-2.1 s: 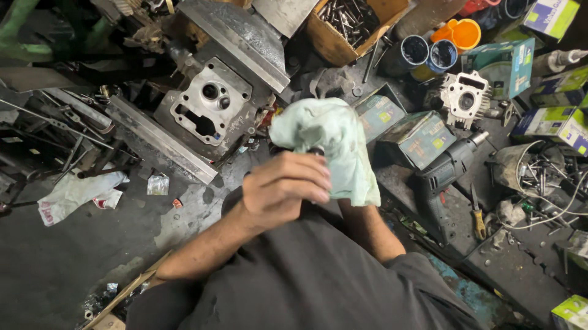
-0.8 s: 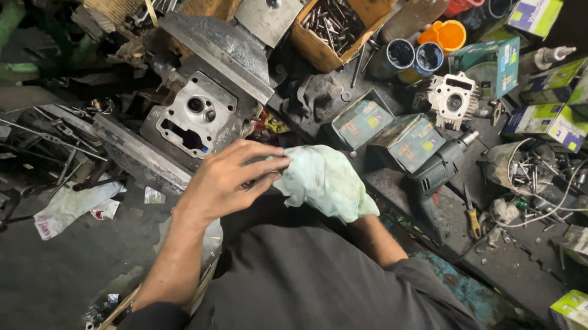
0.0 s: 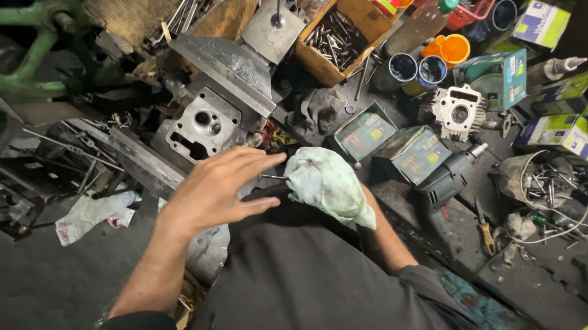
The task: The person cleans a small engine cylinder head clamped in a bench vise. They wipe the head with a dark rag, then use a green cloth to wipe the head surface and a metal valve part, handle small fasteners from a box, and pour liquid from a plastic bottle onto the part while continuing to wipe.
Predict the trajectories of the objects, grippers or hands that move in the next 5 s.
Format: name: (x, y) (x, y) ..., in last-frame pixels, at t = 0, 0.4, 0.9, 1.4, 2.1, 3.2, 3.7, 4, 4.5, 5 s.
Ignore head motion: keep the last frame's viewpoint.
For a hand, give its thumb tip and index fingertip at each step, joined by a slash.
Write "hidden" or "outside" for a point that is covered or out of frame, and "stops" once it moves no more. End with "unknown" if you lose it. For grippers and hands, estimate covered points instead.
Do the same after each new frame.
light green cloth: (328, 184) (344, 169) (344, 174) (331, 149) (171, 239) (223, 242) (219, 233) (219, 245) (216, 246) (221, 252)
metal engine valve: (276, 178) (275, 113) (273, 34) (274, 28) (268, 40) (331, 114) (332, 107) (331, 102) (310, 111) (289, 107)
left hand: (272, 201)/(278, 154) (267, 125)/(282, 100) (278, 30)/(278, 17) (275, 146)/(288, 116) (186, 227)/(174, 233) (230, 233)/(234, 227) (225, 236)/(236, 224) (236, 218)/(236, 215) (236, 219)/(240, 213) (240, 218)/(241, 207)
right hand: (303, 178)/(297, 173) (309, 174)/(317, 148) (322, 187)/(323, 170) (318, 175)/(310, 167) (272, 45)/(264, 28) (331, 110)/(325, 106) (330, 105)/(326, 100) (335, 93)/(330, 92) (321, 96)/(315, 92) (301, 92)/(296, 91)

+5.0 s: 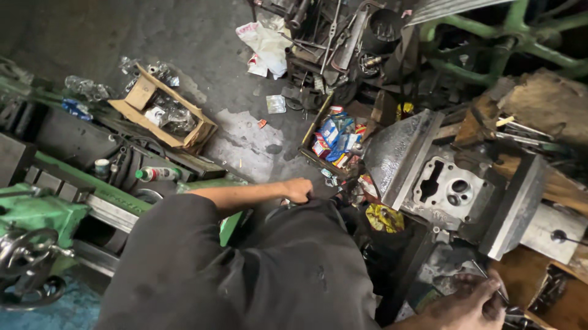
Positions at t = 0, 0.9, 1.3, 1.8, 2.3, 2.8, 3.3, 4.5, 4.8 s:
light green cloth: (288, 202) (330, 181) (317, 184) (301, 187) (301, 187) hidden hidden hidden hidden
metal engine valve: (490, 280) (495, 279) (488, 276) (410, 256) (403, 250) (458, 197) (453, 163) (506, 177) (579, 262)
left hand: (306, 202)/(314, 199) (320, 192)/(326, 185) (327, 197)/(334, 193) (397, 261)/(419, 251) (396, 263)/(407, 253) (429, 205)/(444, 180) (428, 147)/(433, 141) (480, 159)/(477, 150) (507, 230)/(510, 228)
right hand: (495, 281)/(490, 271) (496, 277)/(490, 267) (486, 269)/(478, 261) (402, 260)/(398, 261) (402, 253)/(396, 252) (431, 280)/(425, 269) (393, 318)/(389, 301) outside outside

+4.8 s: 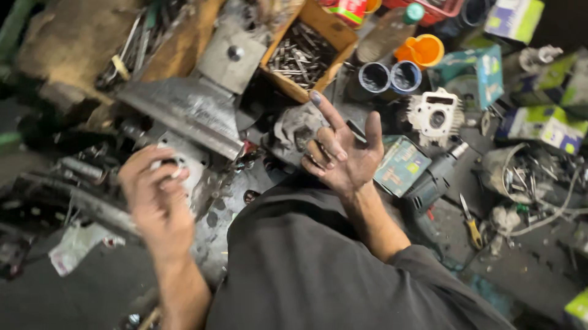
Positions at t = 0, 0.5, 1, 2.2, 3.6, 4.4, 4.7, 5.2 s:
metal engine valve: (167, 166) (283, 188) (266, 194) (289, 184) (271, 189) (257, 188) (289, 181) (268, 178)
left hand: (174, 176)/(173, 171) (275, 189)/(267, 190) (266, 181)/(260, 190) (292, 191)/(266, 185) (271, 195)/(260, 197) (260, 194)/(242, 185) (284, 186)/(275, 184) (274, 182)/(263, 180)
right hand: (380, 114)/(314, 97) (345, 161)/(288, 147) (325, 210)/(290, 149) (351, 183)/(302, 136) (371, 107)/(381, 83) (401, 99)/(355, 88) (367, 147)/(300, 137) (345, 204)/(296, 148)

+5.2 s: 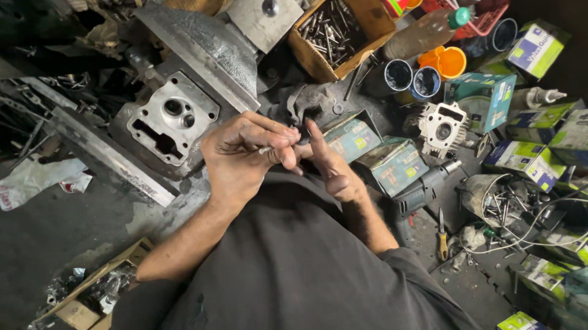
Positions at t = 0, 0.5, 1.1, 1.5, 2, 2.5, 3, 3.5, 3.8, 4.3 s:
metal engine valve: (287, 142) (279, 131) (294, 146) (284, 143) (298, 154) (301, 154) (285, 149) (223, 127) (157, 101) (156, 104)
left hand: (291, 148)/(281, 142) (284, 144)/(268, 136) (293, 153)/(282, 148) (284, 146)/(272, 140) (293, 161)/(285, 155) (297, 159)/(289, 157) (284, 161)/(276, 165) (224, 186)/(221, 205) (108, 145)/(84, 145) (108, 146)/(91, 147)
right hand: (350, 188)/(313, 122) (308, 186)/(301, 124) (303, 187)/(313, 121) (300, 170)/(311, 130) (297, 188)/(311, 118) (333, 210)/(320, 123) (297, 156)/(308, 137) (225, 113)/(250, 91) (169, 102)/(163, 82) (168, 104)/(159, 92)

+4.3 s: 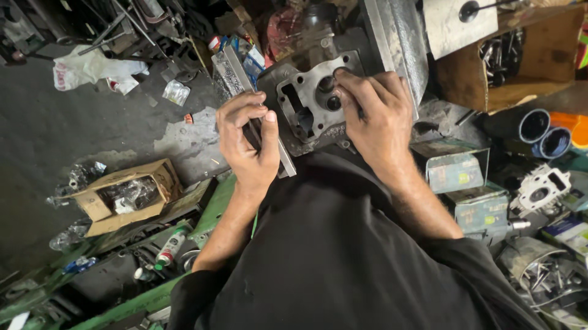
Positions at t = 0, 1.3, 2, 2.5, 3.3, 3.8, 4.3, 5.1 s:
metal engine valve: (329, 86) (339, 111) stops
left hand: (269, 112)/(260, 111) (287, 124)/(285, 130) (292, 122)/(290, 123) (333, 137)/(318, 100) (330, 134)/(355, 94) (333, 132)/(356, 89) (335, 124)/(355, 82) (336, 134)/(358, 96)
right hand: (339, 90)/(342, 77) (469, 152)/(468, 138) (469, 99)/(478, 94) (467, 77)/(474, 68) (331, 126)/(325, 113) (353, 91)/(350, 90) (348, 74)/(338, 78) (354, 81)/(337, 82)

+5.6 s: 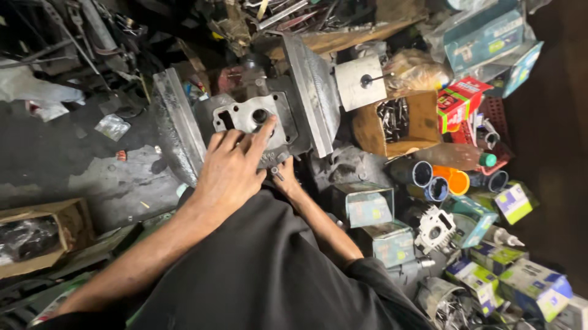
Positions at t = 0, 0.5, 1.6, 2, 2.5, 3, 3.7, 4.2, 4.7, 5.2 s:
plastic bottle with green cap: (450, 157) (450, 157) (348, 189) (314, 200) (321, 191) (334, 179) (447, 159) (451, 164) (454, 169) (454, 169)
left hand: (263, 172)/(270, 117) (259, 171)/(273, 128) (273, 165)/(274, 148) (270, 157)/(270, 142) (271, 151)/(271, 134) (275, 153)/(281, 146) (266, 151)/(266, 132) (258, 155)/(251, 146) (254, 154)/(255, 144) (260, 155)/(258, 141)

